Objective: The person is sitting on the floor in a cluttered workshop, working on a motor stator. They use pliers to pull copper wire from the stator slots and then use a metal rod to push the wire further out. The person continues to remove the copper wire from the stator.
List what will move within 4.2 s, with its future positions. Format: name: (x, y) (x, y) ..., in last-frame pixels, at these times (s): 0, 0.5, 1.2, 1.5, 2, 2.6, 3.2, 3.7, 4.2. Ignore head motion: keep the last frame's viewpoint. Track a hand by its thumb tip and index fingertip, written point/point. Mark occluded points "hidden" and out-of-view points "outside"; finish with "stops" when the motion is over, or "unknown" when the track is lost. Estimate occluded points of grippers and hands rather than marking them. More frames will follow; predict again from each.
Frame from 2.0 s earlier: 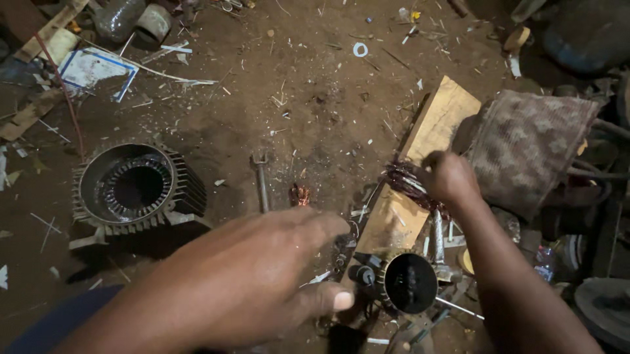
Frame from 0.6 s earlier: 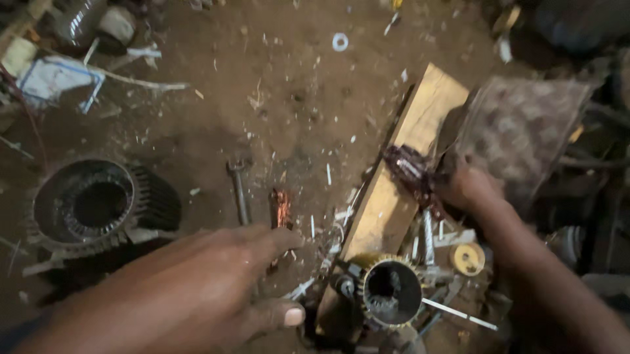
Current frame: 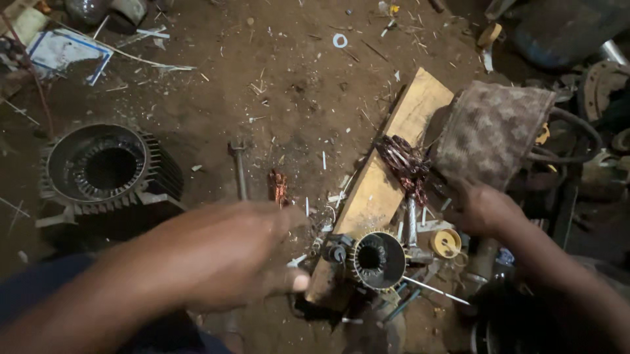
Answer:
dark copper wire bundle with white strips: (406, 167) (392, 158) (397, 176) (396, 175) (388, 176) (396, 169) stops
left hand: (297, 286)/(292, 219) (263, 257)/(261, 220) (269, 266)/(268, 212) (272, 263)/(270, 209) (272, 258)/(256, 216) (281, 252)/(263, 211) (296, 238)/(286, 189) (309, 241)/(297, 197) (325, 230)/(316, 183)
right hand: (443, 216)/(452, 180) (374, 171)/(405, 143) (392, 164)/(417, 154) (386, 167)/(416, 160) (375, 174)/(408, 157) (340, 180)/(338, 176) (345, 174)/(340, 172) (403, 159)/(400, 152) (480, 202)/(488, 183)

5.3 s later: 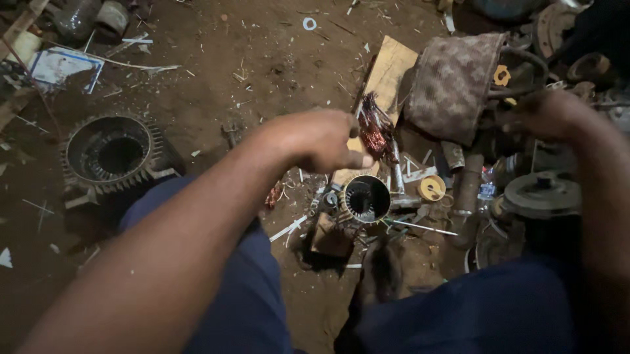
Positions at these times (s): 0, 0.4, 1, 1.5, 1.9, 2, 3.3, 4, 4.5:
teal-handled pliers: hidden hidden (452, 294) (457, 214) (463, 111) (418, 103) (427, 176) (410, 192) (403, 192)
left hand: (370, 164)/(353, 134) (356, 172)/(350, 134) (292, 187)/(286, 155) (343, 182)/(333, 160) (404, 122)/(387, 143) (412, 111)/(405, 128) (363, 136)/(334, 134) (336, 110)/(311, 112) (330, 116)/(310, 114)
right hand: (490, 125)/(501, 102) (498, 189)/(506, 181) (439, 288)/(442, 294) (474, 230)/(468, 236) (467, 129)/(470, 120) (432, 120)/(435, 111) (456, 196)/(436, 167) (430, 219)/(434, 196) (433, 227)/(433, 197)

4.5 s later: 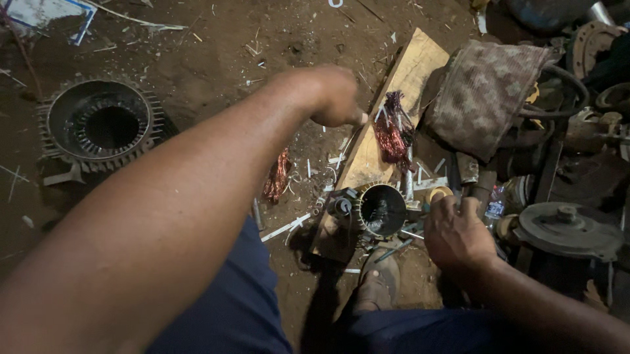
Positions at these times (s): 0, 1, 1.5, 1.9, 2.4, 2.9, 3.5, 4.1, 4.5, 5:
left hand: (360, 120)/(336, 112) (360, 127)/(337, 120) (361, 133)/(343, 118) (348, 130)/(331, 121) (358, 134)/(339, 122) (351, 128)/(340, 112) (342, 129)/(338, 117) (347, 130)/(337, 116) (344, 130)/(341, 113) (351, 138)/(342, 117)
right hand: (444, 248)/(448, 217) (439, 240)/(442, 221) (429, 216)/(433, 213) (451, 208)/(452, 204) (428, 235)/(440, 242) (423, 234)/(433, 236) (422, 236)/(427, 236) (431, 227)/(437, 208) (435, 227)/(436, 204) (432, 223)/(430, 198)

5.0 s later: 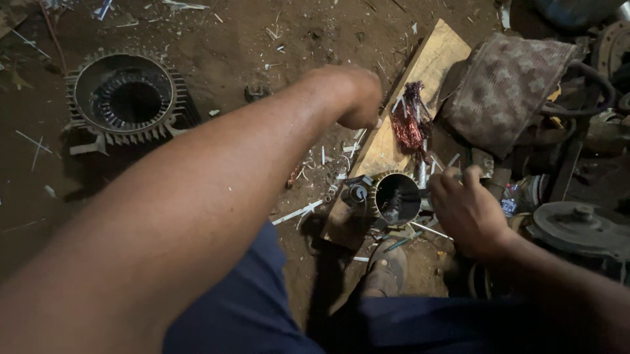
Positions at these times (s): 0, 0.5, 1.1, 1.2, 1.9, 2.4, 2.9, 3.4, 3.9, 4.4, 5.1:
teal-handled pliers: (425, 195) (422, 200) (427, 188) (427, 192) (427, 201) (427, 201) (423, 201) (426, 192) (422, 204) (423, 208) (426, 204)
left hand: (375, 123)/(365, 103) (365, 124)/(360, 105) (356, 142)/(356, 127) (364, 167)/(361, 150) (392, 189)/(388, 158) (356, 141)/(337, 146) (389, 186)/(351, 154) (393, 188)/(356, 151) (390, 191)/(351, 154) stops
right hand: (447, 215)/(447, 190) (448, 219)/(452, 201) (453, 204)/(457, 194) (445, 209)/(450, 194) (444, 223)/(448, 204) (444, 220)/(448, 202) (448, 222)/(447, 206) (454, 207)/(451, 202) (447, 219)/(453, 207) (448, 229)/(448, 214) (451, 231)/(454, 210)

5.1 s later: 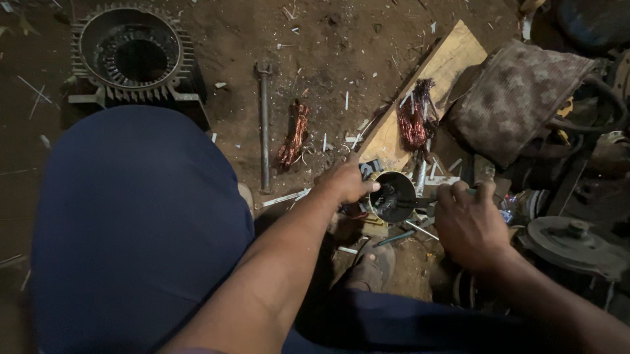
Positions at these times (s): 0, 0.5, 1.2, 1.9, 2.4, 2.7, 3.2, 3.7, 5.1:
teal-handled pliers: (425, 203) (426, 205) (424, 206) (428, 202) (421, 228) (413, 221) (413, 219) (403, 214) (476, 193)
left hand: (390, 185)/(354, 143) (388, 186)/(354, 142) (391, 185)/(355, 139) (392, 186)/(354, 138) (393, 186)/(359, 144) (393, 185)/(358, 147) (392, 185)/(359, 146) (393, 187)/(361, 146) (338, 62)/(331, 23)
right hand: (448, 232)/(453, 213) (453, 233)/(458, 216) (451, 236)/(454, 213) (452, 241)/(457, 214) (437, 235)/(443, 228) (429, 239)/(438, 231) (427, 236)/(433, 232) (415, 230)/(420, 223) (464, 201)/(475, 208)

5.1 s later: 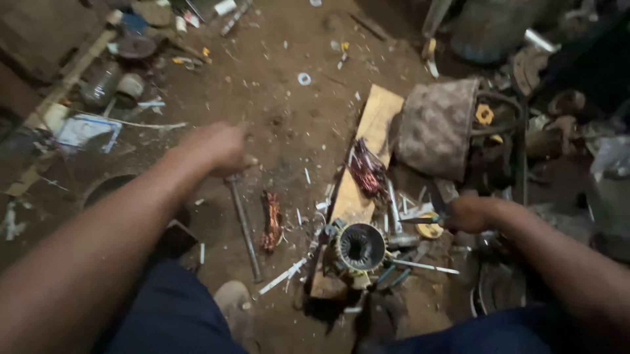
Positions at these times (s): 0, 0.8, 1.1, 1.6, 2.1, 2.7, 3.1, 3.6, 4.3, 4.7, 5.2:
teal-handled pliers: (433, 218) (442, 222) (440, 229) (437, 237) (433, 245) stops
left hand: (262, 165)/(251, 140) (283, 184)/(261, 176) (284, 191)/(259, 181) (280, 189)/(262, 176) (299, 225)/(290, 187) (300, 228)/(294, 200) (297, 227)/(293, 200) (296, 229)/(289, 205) (293, 235)/(285, 213) (310, 244)/(297, 236) (334, 257)/(332, 259)
right hand: (423, 229)/(437, 232) (440, 234)/(451, 236) (443, 243)/(451, 242) (396, 254)/(388, 246) (371, 265)/(365, 251) (373, 268)/(359, 258) (369, 270)/(345, 253) (365, 272)/(359, 268) (349, 256)/(352, 260) (373, 260)/(373, 242) (410, 213)/(410, 184)

